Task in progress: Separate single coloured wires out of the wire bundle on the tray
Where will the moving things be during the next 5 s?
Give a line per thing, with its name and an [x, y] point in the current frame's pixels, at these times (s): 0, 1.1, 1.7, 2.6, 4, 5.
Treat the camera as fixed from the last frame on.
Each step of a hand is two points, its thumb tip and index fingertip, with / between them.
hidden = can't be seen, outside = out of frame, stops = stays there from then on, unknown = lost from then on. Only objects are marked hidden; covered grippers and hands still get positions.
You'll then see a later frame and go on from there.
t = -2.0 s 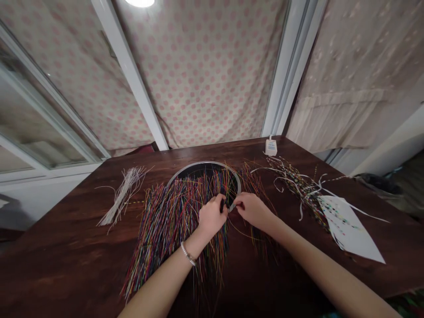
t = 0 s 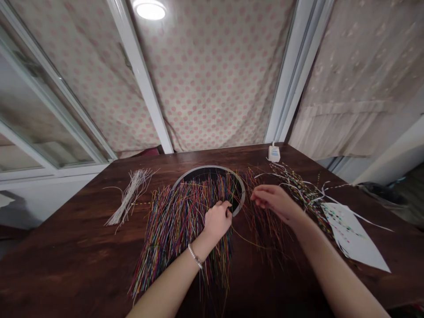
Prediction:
bunch of red and orange wires: [266, 214] [262, 207] [257, 217] [264, 214] stops
left hand: [228, 211]/[232, 207] [250, 224]/[252, 225] [246, 223]/[254, 217] [249, 225]/[253, 221] [251, 226]/[258, 222] [249, 222]/[253, 223]
right hand: [256, 193]/[254, 196] [257, 207]/[255, 202] [256, 213]/[251, 211] [255, 203]/[254, 206] [263, 214]/[264, 214] [279, 202]/[280, 205]

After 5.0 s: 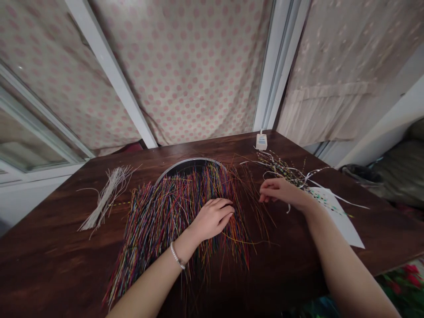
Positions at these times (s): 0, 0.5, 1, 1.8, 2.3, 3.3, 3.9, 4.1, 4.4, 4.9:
left hand: [231, 214]/[236, 215] [230, 215]/[236, 214] [225, 214]/[233, 214] [223, 214]/[235, 209] [223, 214]/[236, 209] [222, 213]/[236, 201] [225, 215]/[236, 216] [222, 212]/[229, 213] [220, 212]/[227, 212] [246, 255]/[247, 236]
right hand: [261, 192]/[263, 194] [290, 165]/[290, 166] [246, 198]/[246, 198] [243, 206]/[237, 208] [235, 215]/[238, 212] [248, 193]/[250, 195] [257, 196]/[257, 195] [255, 194]/[257, 191] [262, 188]/[259, 179] [255, 190]/[254, 191]

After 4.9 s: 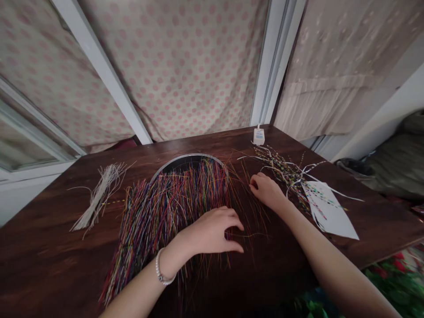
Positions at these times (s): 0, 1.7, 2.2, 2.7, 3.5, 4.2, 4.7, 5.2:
yellow and black striped strand: [115, 202] [115, 202] [115, 202] hidden hidden [163, 162] [294, 183] [305, 177]
long thin yellow wire: [244, 235] [248, 183] [195, 116] [219, 135] hidden hidden hidden hidden
left hand: [244, 251]/[245, 231] [149, 237]/[149, 217] [148, 236]/[148, 216] [99, 213]/[103, 193] [95, 193]/[110, 188] [64, 170]/[94, 161] [152, 220]/[149, 198] [155, 222]/[153, 203]
right hand: [252, 185]/[252, 186] [291, 177]/[282, 194] [238, 63]/[239, 91] [236, 121]/[227, 124] [217, 206]/[222, 201] [134, 213]/[143, 184] [289, 179]/[289, 186] [303, 177]/[305, 173]

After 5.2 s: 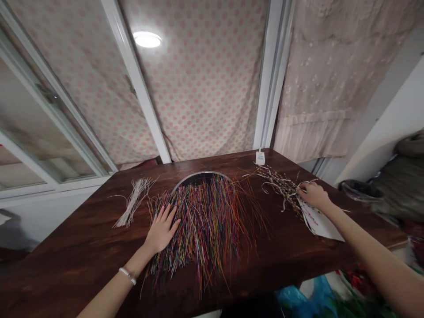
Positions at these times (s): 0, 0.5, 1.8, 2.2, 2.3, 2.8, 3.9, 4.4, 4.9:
left hand: [179, 223]/[176, 208] [178, 223]/[176, 208] [157, 221]/[146, 213] [180, 216]/[165, 206] [182, 217]/[171, 207] [169, 210]/[173, 206] [215, 221]/[217, 207] [206, 220]/[209, 205] [204, 220]/[207, 205]
right hand: [296, 190]/[298, 188] [291, 194]/[292, 191] [210, 208]/[214, 205] [204, 212]/[211, 199] [207, 210]/[212, 199] [218, 204]/[214, 196] [225, 218]/[222, 203] [234, 220]/[226, 207] [228, 224]/[221, 210]

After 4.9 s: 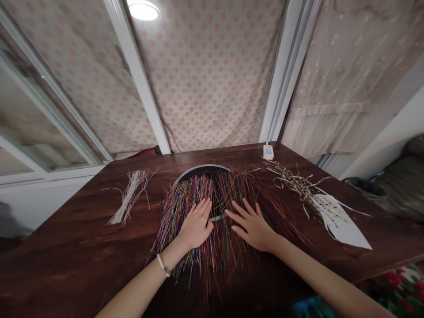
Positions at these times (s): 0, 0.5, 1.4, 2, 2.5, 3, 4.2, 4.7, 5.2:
multicoloured wire bundle: [192, 221] [190, 222] [187, 220] [186, 221] [191, 223] [185, 226] [191, 217] [195, 211] [195, 213]
bunch of red and orange wires: [258, 203] [258, 200] [255, 198] [256, 194] [258, 199] stops
left hand: [210, 220]/[213, 203] [208, 221]/[214, 201] [204, 218]/[211, 205] [206, 219]/[209, 202] [176, 214]/[168, 202] [167, 215]/[165, 210] [186, 199]/[188, 192] [188, 200]/[192, 190] [169, 197]/[169, 203]
right hand: [237, 225]/[230, 209] [239, 217]/[234, 203] [233, 217]/[227, 204] [254, 207]/[247, 193] [216, 226]/[212, 210] [203, 221]/[201, 211] [181, 192]/[191, 194] [189, 187]/[191, 190] [191, 193]/[194, 192]

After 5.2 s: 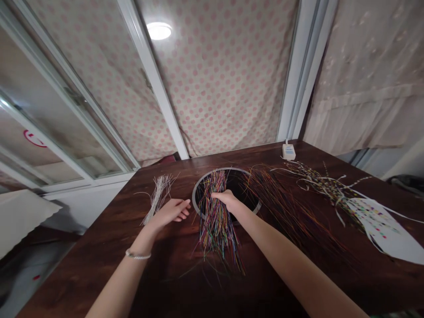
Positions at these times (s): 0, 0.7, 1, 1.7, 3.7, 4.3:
multicoloured wire bundle: [216, 216] [216, 214] [216, 215] [217, 215] [208, 223] [208, 223]
left hand: [192, 201]/[192, 207] [220, 283]/[236, 267] [220, 283]/[226, 272] [184, 303]/[195, 296] [197, 190]/[211, 193] [204, 195]/[211, 199]
right hand: [211, 197]/[214, 196] [211, 197]/[214, 196] [211, 197]/[214, 197] [212, 198]/[214, 197] [198, 197]/[197, 188] [223, 195]/[227, 194]

